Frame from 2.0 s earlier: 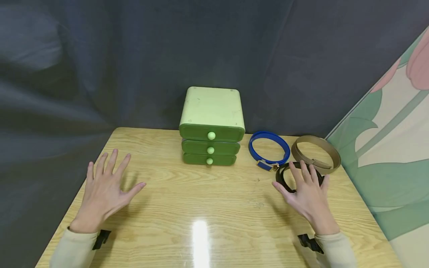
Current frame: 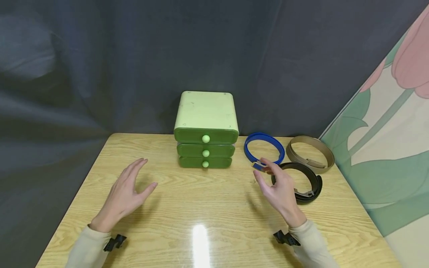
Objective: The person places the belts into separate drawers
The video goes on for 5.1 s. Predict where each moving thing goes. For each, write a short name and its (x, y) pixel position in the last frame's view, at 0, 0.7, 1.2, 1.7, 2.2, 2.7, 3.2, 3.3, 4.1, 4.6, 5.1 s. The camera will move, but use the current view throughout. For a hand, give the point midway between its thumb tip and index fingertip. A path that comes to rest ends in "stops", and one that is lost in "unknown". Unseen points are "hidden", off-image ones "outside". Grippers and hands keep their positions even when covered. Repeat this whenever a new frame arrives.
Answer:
left hand: (156, 172) (159, 167) (163, 164) (171, 159) (173, 156) (176, 154) (179, 150) (180, 150) (183, 144) stops
right hand: (263, 166) (248, 163) (238, 160) (228, 157) (222, 153) (219, 150) (216, 148) (215, 148) (211, 143) stops

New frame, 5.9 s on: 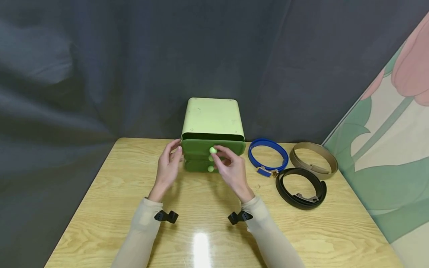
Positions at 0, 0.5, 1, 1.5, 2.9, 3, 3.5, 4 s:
green top drawer with round knob: (213, 146) (213, 149) (213, 151) (213, 156) (211, 161) stops
right hand: (217, 151) (217, 156) (216, 161) (217, 168) (215, 182) (215, 183) (216, 185) (227, 187)

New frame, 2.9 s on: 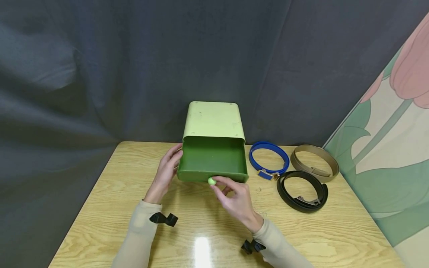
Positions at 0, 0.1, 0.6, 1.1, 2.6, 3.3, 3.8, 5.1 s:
right hand: (216, 184) (216, 185) (217, 187) (228, 189) (264, 190) (276, 187) (292, 188) (299, 202)

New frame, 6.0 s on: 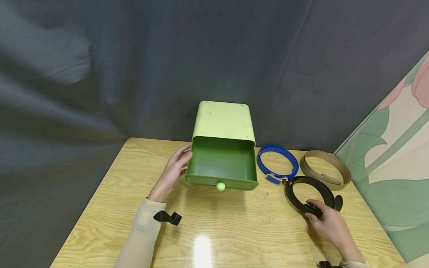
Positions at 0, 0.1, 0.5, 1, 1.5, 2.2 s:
coiled black belt: (310, 197) (310, 197) (312, 196) (312, 192) (309, 187) (296, 175)
right hand: (311, 207) (312, 207) (314, 204) (316, 201) (315, 198) (306, 193)

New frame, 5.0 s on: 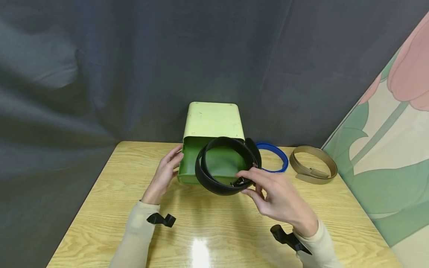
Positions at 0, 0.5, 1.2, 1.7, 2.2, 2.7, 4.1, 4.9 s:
coiled black belt: (227, 166) (218, 163) (217, 159) (215, 159) (215, 156) stops
right hand: (244, 186) (234, 180) (230, 169) (228, 167) (226, 165) (226, 162) (225, 166) (225, 165)

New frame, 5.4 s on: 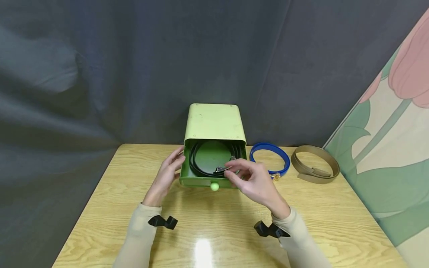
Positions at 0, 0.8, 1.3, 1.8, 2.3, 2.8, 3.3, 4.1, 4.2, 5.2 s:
right hand: (230, 171) (215, 191) (215, 190) (217, 189) (217, 189) (217, 185) (220, 181) stops

